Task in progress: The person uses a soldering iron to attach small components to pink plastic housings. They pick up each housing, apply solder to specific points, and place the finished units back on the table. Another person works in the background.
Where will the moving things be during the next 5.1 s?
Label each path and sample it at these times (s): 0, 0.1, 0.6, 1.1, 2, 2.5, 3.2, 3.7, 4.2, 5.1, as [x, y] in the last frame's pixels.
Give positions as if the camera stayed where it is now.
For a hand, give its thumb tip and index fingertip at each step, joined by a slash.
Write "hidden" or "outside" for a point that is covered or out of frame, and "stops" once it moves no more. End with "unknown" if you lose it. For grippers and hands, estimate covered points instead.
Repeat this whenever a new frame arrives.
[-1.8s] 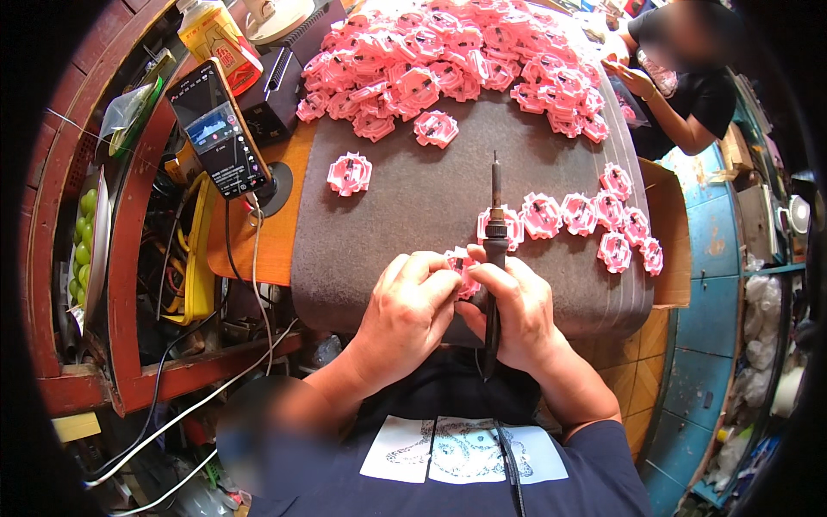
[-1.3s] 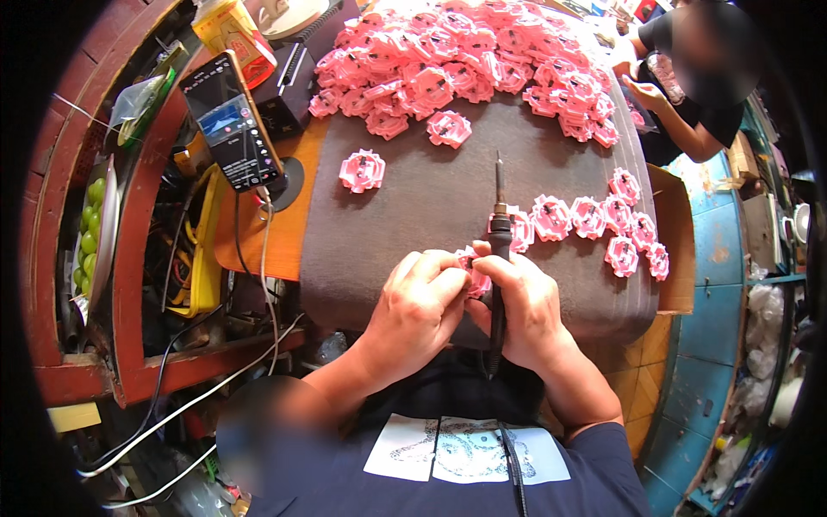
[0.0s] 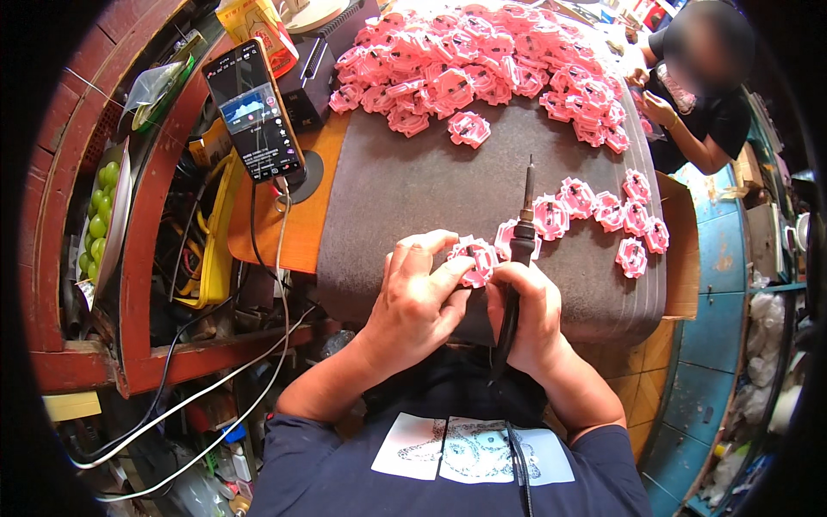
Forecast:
black soldering iron: [521, 252] [523, 249] [522, 242] [515, 261] [537, 333] [530, 342] [530, 340] [533, 338] [543, 314] [511, 239]
left hand: [460, 288]/[473, 255] [467, 292]/[478, 264] [474, 285]/[479, 272] stops
right hand: [491, 289]/[497, 269] [488, 286]/[500, 266] [488, 278]/[500, 249] [480, 314]/[483, 282] [524, 367]/[537, 337] [526, 366]/[528, 345] [528, 363]/[528, 342] [530, 361]/[532, 342] [517, 349]/[535, 326] [479, 294]/[482, 249]

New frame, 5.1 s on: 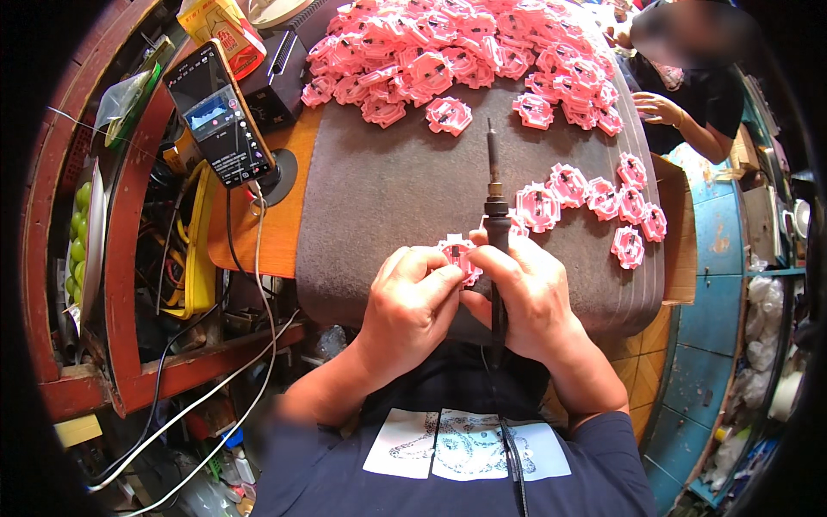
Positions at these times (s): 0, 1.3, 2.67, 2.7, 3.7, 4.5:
black soldering iron: [496, 233] [488, 217] [499, 241] stops
pink plastic housing: [459, 260] [461, 252] [501, 242] stops
pink plastic housing: [448, 115] [449, 119] [450, 261] [450, 261] [459, 255] [458, 262]
left hand: [450, 285]/[461, 270] [455, 140]/[449, 126] [448, 290]/[447, 278] [448, 290]/[447, 278] [458, 294]/[468, 268] [455, 289]/[459, 276]
right hand: [465, 292]/[465, 246] [460, 278]/[461, 234] [475, 292]/[462, 247] [475, 292]/[461, 247] [470, 296]/[470, 264] [472, 289]/[469, 262]

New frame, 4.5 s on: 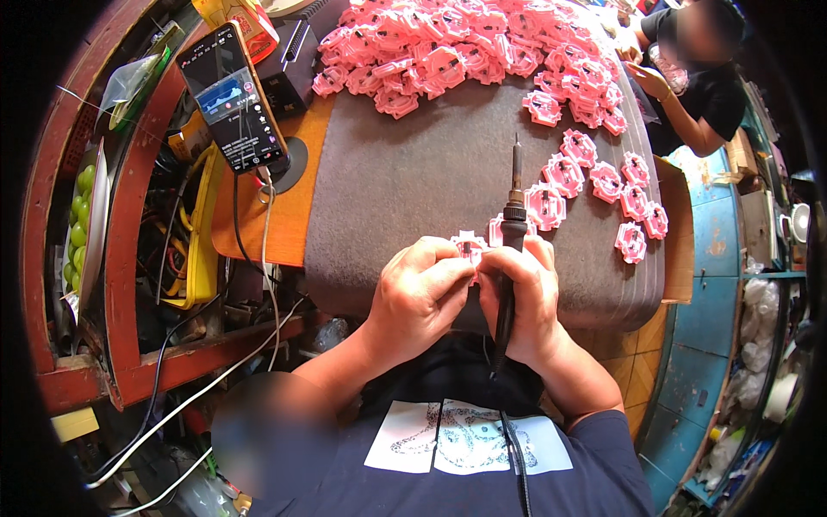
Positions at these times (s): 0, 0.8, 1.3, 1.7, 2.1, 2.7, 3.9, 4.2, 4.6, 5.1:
black soldering iron: [513, 234] [544, 272] [536, 338] [528, 339] [527, 339] [527, 338] [546, 331] [548, 330] [549, 329] [558, 332]
right hand: [482, 280]/[481, 252] [497, 335]/[516, 286] [532, 365]/[540, 343] [529, 361]/[533, 343] [529, 361]/[533, 343] [531, 361]/[531, 344] [538, 364]/[551, 336] [535, 367]/[552, 336] [537, 366]/[552, 336] [548, 367]/[565, 336]

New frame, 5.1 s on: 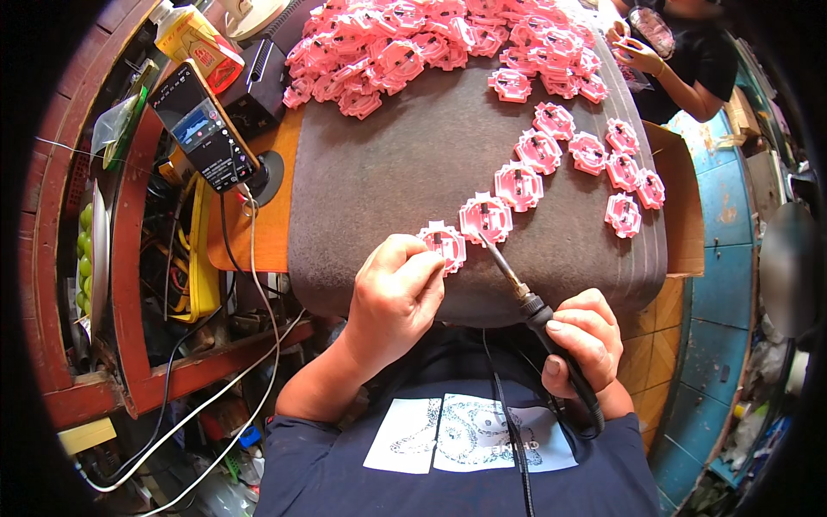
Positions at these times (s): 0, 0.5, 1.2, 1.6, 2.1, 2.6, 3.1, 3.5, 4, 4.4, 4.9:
black soldering iron: [541, 319] [574, 324] [657, 337] [682, 347] [692, 343] [695, 353] [681, 338] [670, 336] [658, 333] [646, 321] [600, 229]
pink plastic housing: [486, 218] [486, 218] [553, 236] [647, 233] hidden hidden hidden hidden hidden hidden hidden
pink plastic housing: [623, 215] [623, 215] [623, 215] [664, 203] hidden hidden hidden hidden hidden hidden hidden
pink plastic housing: [649, 189] [649, 189] [649, 189] [671, 180] hidden hidden hidden hidden hidden hidden hidden
handful of pink plastic housings: hidden hidden hidden hidden hidden [568, 74] [575, 62] [559, 74] [513, 135] [519, 169] [505, 173]
left hand: [435, 272]/[438, 260] [429, 271]/[430, 253] [539, 262]/[554, 227] [632, 259]/[649, 216] [593, 178]/[564, 118] [676, 212]/[668, 166] [617, 112]/[606, 86] [594, 94]/[568, 60] [549, 190]/[549, 134] [511, 174]/[504, 118] [408, 180]/[400, 142]
right hand: [533, 357]/[549, 323] [569, 361]/[582, 328] [654, 369]/[662, 344] [682, 374]/[687, 353] [691, 374]/[695, 351] [689, 382]/[697, 359] [680, 366]/[684, 347] [669, 358]/[673, 341] [657, 360]/[663, 341] [630, 349]/[646, 329] [565, 259]/[580, 238]

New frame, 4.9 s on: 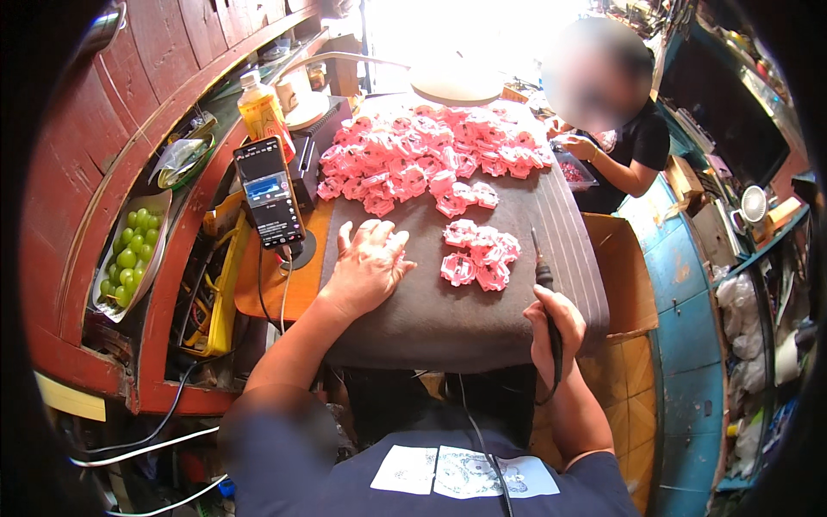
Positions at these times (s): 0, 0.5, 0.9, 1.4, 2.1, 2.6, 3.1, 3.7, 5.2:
black soldering iron: [545, 284] [498, 250] [505, 252] [510, 235] [582, 270] [578, 282] [589, 267] [560, 258] [412, 265]
bunch of pink plastic housings: hidden hidden [527, 145] [527, 145] [512, 157] [506, 200] [515, 229] [497, 233] [497, 233]
left hand: [408, 264]/[403, 236] [453, 260]/[461, 228] [450, 249]/[457, 233] [462, 284]/[476, 254] [550, 164]/[544, 144] [540, 221]/[532, 196] [538, 252]/[551, 219] [484, 316]/[492, 297] [385, 299]/[380, 265]
right hand: [523, 310]/[532, 292] [479, 296]/[485, 261] [478, 299]/[486, 257] [483, 298]/[500, 241] [540, 301]/[570, 278] [541, 308]/[568, 287] [549, 296]/[577, 271] [538, 296]/[548, 264] [400, 323]/[395, 279]

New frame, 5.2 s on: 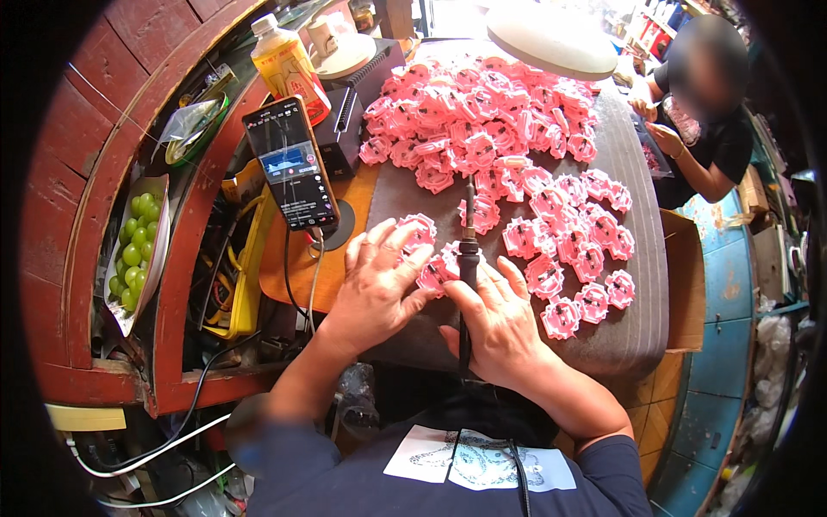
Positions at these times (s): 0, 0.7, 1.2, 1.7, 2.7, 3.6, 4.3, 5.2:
black soldering iron: [469, 264] [543, 275] [584, 242] [541, 243] [597, 260] [612, 280] [618, 283] [608, 282]
bunch of pink plastic housings: [569, 226] [569, 226] [567, 222] [584, 229] [591, 232] [579, 234] stops
left hand: [432, 296]/[430, 255] [464, 256]/[482, 226] [508, 255]/[518, 228] [480, 263]/[491, 240] [550, 271]/[569, 252] [487, 218]/[499, 209] [482, 207]/[501, 205] [495, 216]/[515, 212]
right hand: [447, 329]/[447, 283] [499, 326]/[519, 294] [537, 296]/[563, 252] [518, 299]/[529, 252] [538, 323]/[580, 270] [565, 321]/[598, 292] [570, 322]/[602, 295] [563, 323]/[596, 295]

